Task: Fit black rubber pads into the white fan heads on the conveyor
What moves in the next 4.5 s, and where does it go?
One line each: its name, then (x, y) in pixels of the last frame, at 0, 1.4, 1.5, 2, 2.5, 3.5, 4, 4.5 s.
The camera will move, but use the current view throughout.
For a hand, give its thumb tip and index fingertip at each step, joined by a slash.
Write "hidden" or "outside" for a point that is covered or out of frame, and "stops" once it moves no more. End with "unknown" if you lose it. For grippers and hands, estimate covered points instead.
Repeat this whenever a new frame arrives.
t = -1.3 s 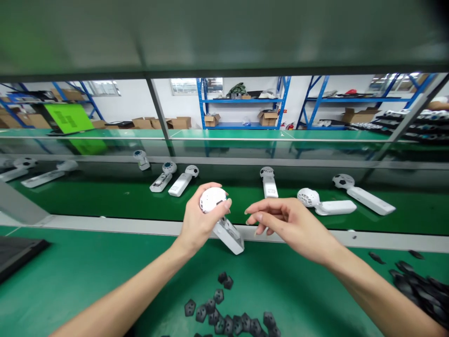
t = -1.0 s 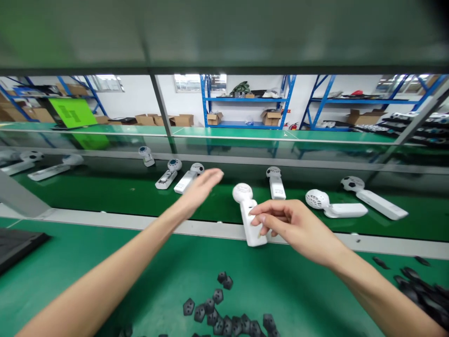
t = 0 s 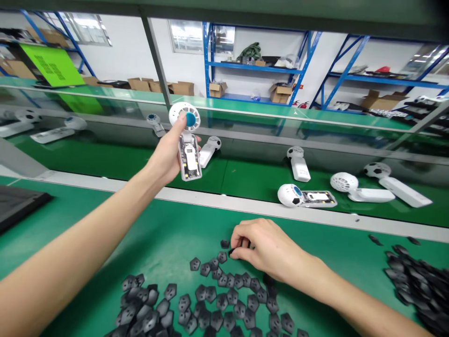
white handheld fan: (187, 140) hidden hidden hidden (282, 205) (318, 170) (396, 194) (396, 194)
white handheld fan: (156, 124) (156, 124) (156, 124) (156, 124) (156, 124) (200, 128) (207, 133) (189, 139)
black pentagonal rubber pad: (232, 251) (270, 192) (264, 194) hidden hidden hidden hidden hidden
left hand: (187, 114)/(193, 129) (255, 184)/(242, 171) (262, 192)/(242, 173) (248, 183)/(236, 172) (261, 203)/(253, 180) (206, 134)/(201, 133) (211, 137)/(207, 138) (208, 146)/(204, 143)
right hand: (234, 253)/(234, 253) (249, 194)/(256, 200) (249, 196)/(252, 203) (272, 172)/(260, 174) (249, 257)/(235, 165) (310, 177)/(314, 160) (227, 243)/(222, 239) (235, 248)/(230, 253)

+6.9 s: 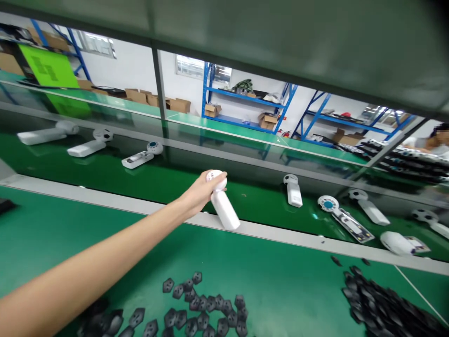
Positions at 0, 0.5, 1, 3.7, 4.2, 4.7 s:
white handheld fan: (222, 198) (291, 207) (291, 207) hidden hidden hidden
white handheld fan: (142, 155) (160, 153) (170, 162) (387, 222) stops
white handheld fan: (48, 133) (48, 133) (48, 133) (48, 133) (117, 149) (125, 159)
left hand: (228, 174)/(222, 175) (172, 146)/(161, 151) (179, 157)/(175, 158) (224, 164)/(225, 168) (126, 151)/(118, 146) (137, 140)/(133, 142)

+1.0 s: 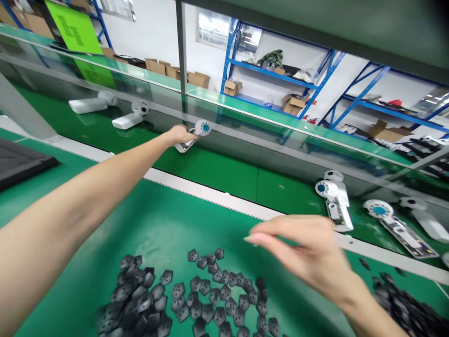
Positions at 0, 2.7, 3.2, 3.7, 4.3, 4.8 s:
white handheld fan: (194, 135) outside stops
white handheld fan: (93, 102) (93, 102) (141, 117) (153, 124) (168, 165) (256, 198)
black pentagonal rubber pad: hidden hidden hidden hidden (208, 231) (252, 200)
left hand: (200, 132)/(196, 133) (249, 144)/(249, 149) (148, 121)/(141, 115) (162, 107)/(157, 110) (197, 152)/(185, 139) (254, 163)/(246, 163)

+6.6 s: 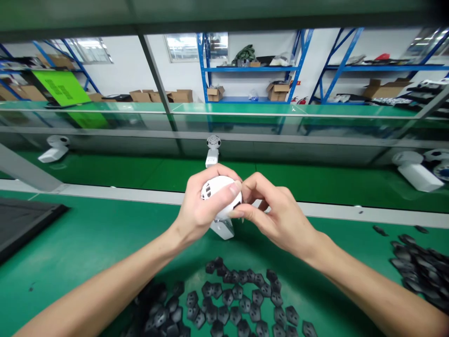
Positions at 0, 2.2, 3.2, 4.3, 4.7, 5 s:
white handheld fan: (221, 204) (307, 192) stops
black pentagonal rubber pad: (237, 206) hidden (266, 198) (266, 198) hidden hidden
right hand: (226, 205)/(244, 206) (277, 166)/(271, 166) outside/(209, 273) (194, 294)/(196, 301) (184, 302)/(187, 308) (174, 326)/(174, 327)

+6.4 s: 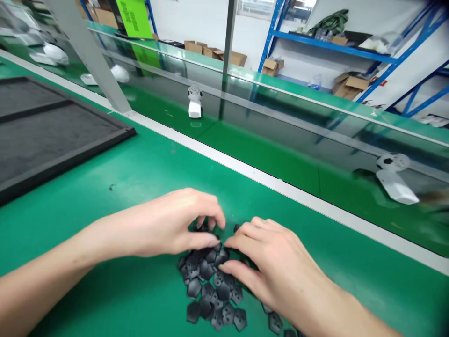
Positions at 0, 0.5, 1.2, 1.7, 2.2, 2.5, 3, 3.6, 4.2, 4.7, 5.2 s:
left hand: (217, 239)/(222, 234) (208, 254)/(216, 251) (210, 259)/(216, 262) (229, 225)/(229, 231) (205, 253)/(210, 253) (202, 259)/(207, 259) (215, 197)/(214, 202) (224, 219)/(225, 226) (197, 239)/(196, 243) (193, 232)/(188, 239) (198, 220)/(197, 228)
right hand: (226, 264)/(227, 257) (230, 267)/(233, 260) (269, 214)/(267, 219) (247, 239)/(244, 248) (234, 271)/(241, 278) (246, 244)/(249, 261) (221, 235)/(218, 236) (232, 233)/(232, 243) (243, 221)/(244, 226) (207, 227)/(210, 233) (222, 215)/(224, 225)

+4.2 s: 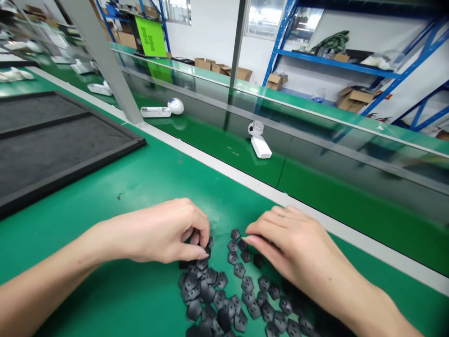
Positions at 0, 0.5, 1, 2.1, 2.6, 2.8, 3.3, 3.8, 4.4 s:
white handheld fan: (163, 110) (163, 110) (163, 110) (163, 110) (163, 110) (163, 110) (163, 110) (163, 110) (229, 126)
left hand: (201, 254)/(199, 258) (197, 246)/(191, 254) (202, 233)/(201, 242) (190, 247)/(191, 255) (201, 240)/(197, 248) unknown
right hand: (248, 237)/(249, 243) (211, 241)/(213, 248) (226, 229)/(228, 240) (217, 257)/(215, 259) (275, 187)/(274, 194) (295, 174)/(290, 174) (280, 232)/(276, 234) (284, 239)/(282, 246) (318, 236)/(309, 248)

